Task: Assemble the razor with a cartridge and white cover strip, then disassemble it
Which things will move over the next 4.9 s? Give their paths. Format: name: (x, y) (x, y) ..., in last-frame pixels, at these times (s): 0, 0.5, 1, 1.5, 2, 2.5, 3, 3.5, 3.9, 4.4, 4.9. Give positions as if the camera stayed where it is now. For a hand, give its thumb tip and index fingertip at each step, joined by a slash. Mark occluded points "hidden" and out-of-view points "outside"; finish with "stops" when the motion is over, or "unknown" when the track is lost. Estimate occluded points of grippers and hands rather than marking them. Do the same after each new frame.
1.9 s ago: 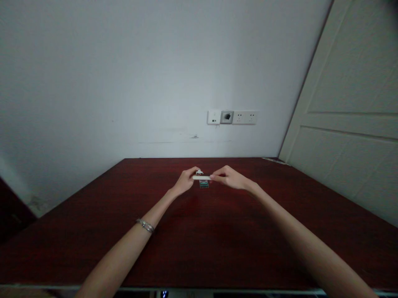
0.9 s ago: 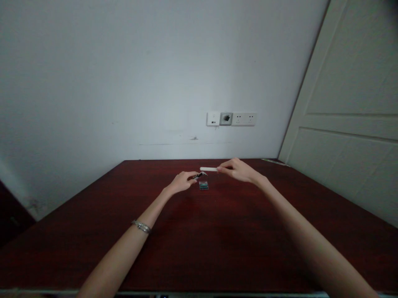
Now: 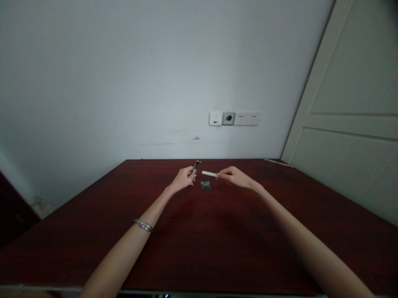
razor handle, grey and black: (194, 171) (201, 175) (203, 176) (203, 176) (203, 176) (204, 174) (197, 172) stops
white toothbrush: (217, 175) (212, 176) (214, 177) (215, 176) (217, 176) (220, 174) (223, 170) (224, 171) (218, 178) (212, 193) (213, 195)
left hand: (196, 176)/(197, 175) (206, 179)/(206, 176) (205, 180)/(207, 177) (204, 181)/(205, 178) (205, 181)/(206, 178) (205, 179)/(206, 177) (199, 175)/(200, 172) stops
right hand: (218, 175)/(218, 182) (213, 178)/(210, 170) (216, 180)/(213, 171) (218, 179)/(214, 170) (217, 180)/(215, 171) (220, 178)/(219, 169) (224, 174)/(222, 168) (225, 172)/(222, 176) (219, 181)/(218, 179) (213, 193)/(209, 193) (212, 195)/(208, 196)

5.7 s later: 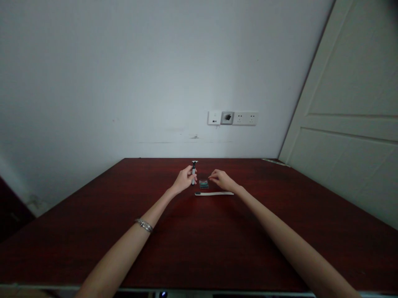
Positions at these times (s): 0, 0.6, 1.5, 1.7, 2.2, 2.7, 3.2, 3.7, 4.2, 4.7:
teal razor cartridge: hidden hidden (203, 183) (203, 183) (204, 175) (203, 170) stops
right hand: (211, 179)/(207, 180) (204, 183)/(202, 184) (204, 184)/(204, 184) (206, 183)/(205, 183) (206, 177)/(205, 177) (206, 169)/(203, 170) (206, 169)/(204, 170) (206, 172)/(204, 172) (206, 169)/(204, 170) (205, 173)/(202, 170)

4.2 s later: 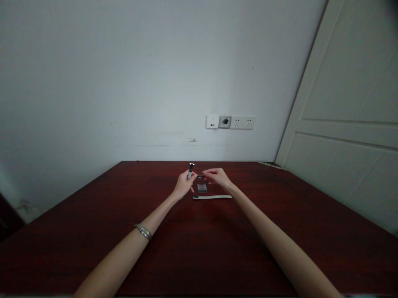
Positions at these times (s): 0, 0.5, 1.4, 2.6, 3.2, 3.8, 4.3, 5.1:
razor handle, grey and black: (190, 174) (188, 172) (197, 176) (201, 180) stops
teal razor cartridge: (201, 175) (199, 175) (203, 167) stops
left hand: (197, 175)/(196, 176) (196, 173)/(194, 175) (201, 177)/(199, 176) (208, 185)/(202, 182) (208, 185)/(206, 182) stops

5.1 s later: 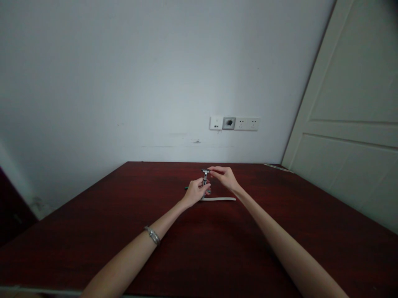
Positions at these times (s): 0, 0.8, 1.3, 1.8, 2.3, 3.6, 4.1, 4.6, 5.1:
razor handle, grey and black: (205, 182) (205, 181) (203, 180) (198, 178) (194, 176) (199, 178) (188, 199) stops
teal razor cartridge: (206, 171) (206, 170) (205, 169) (201, 167) (194, 163) (199, 165) (187, 187) stops
left hand: (210, 185)/(209, 184) (210, 185)/(210, 183) (208, 183)/(208, 181) (204, 178)/(204, 174) (197, 171)/(196, 166) (190, 172)/(194, 170) (178, 180)/(181, 181) (185, 187)/(186, 187) (186, 188)/(187, 190)
right hand: (211, 172)/(207, 170) (212, 173)/(207, 171) (211, 172)/(207, 170) (215, 167)/(211, 166) (199, 185)/(202, 193) (198, 189)/(202, 195) (187, 210)/(191, 210) (188, 211)/(191, 209) (184, 209)/(191, 209)

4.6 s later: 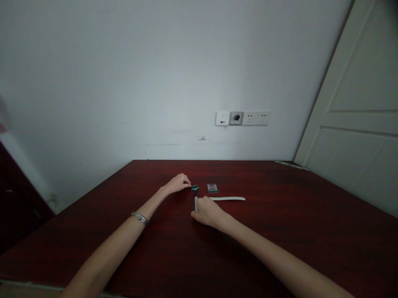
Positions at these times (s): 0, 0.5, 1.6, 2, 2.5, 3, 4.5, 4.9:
teal razor cartridge: (193, 189) (192, 190) (209, 177) (210, 178) (213, 185) stops
left hand: (191, 186)/(191, 186) (191, 187)/(193, 189) (207, 180)/(207, 180) (207, 180)/(208, 180) (200, 180)/(202, 175) (200, 183)/(201, 178) (200, 183)/(201, 180) (191, 175)/(192, 174)
right hand: (194, 212)/(198, 209) (190, 210)/(198, 210) (213, 180)/(211, 177) (213, 180)/(212, 178) (217, 186)/(216, 185) (215, 188)/(215, 186) (220, 183)/(219, 183) (206, 188)/(210, 191)

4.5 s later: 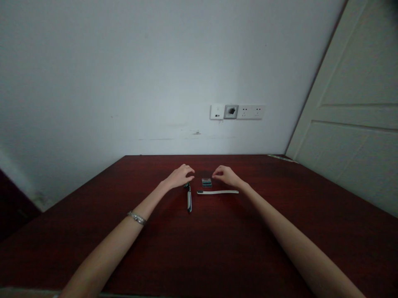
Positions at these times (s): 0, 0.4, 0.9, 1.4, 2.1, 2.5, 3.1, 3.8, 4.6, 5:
razor handle, grey and black: (189, 199) (189, 199) (188, 199) (194, 190) (270, 183) (272, 183) (278, 186) stops
white toothbrush: (218, 192) (218, 192) (218, 192) (218, 192) (218, 192) (218, 192) (222, 193) (231, 187) (295, 192) (291, 191)
teal razor cartridge: (187, 185) (187, 185) (186, 186) (191, 180) (263, 174) stops
left hand: (194, 177)/(195, 174) (184, 169)/(186, 169) (177, 172)/(179, 172) (177, 170)/(180, 169) (194, 173)/(195, 173) (200, 176)/(201, 172) (200, 179)/(201, 175) (201, 171)/(200, 171) (205, 187)/(206, 174) (205, 186)/(206, 174)
right hand: (213, 177)/(213, 177) (200, 182)/(204, 185) (184, 198)/(189, 194) (192, 191)/(194, 190) (266, 184)/(272, 190) (266, 185)/(274, 188) (223, 194)/(220, 190) (231, 188)/(229, 188) (288, 191)/(290, 194) (283, 190)/(285, 193)

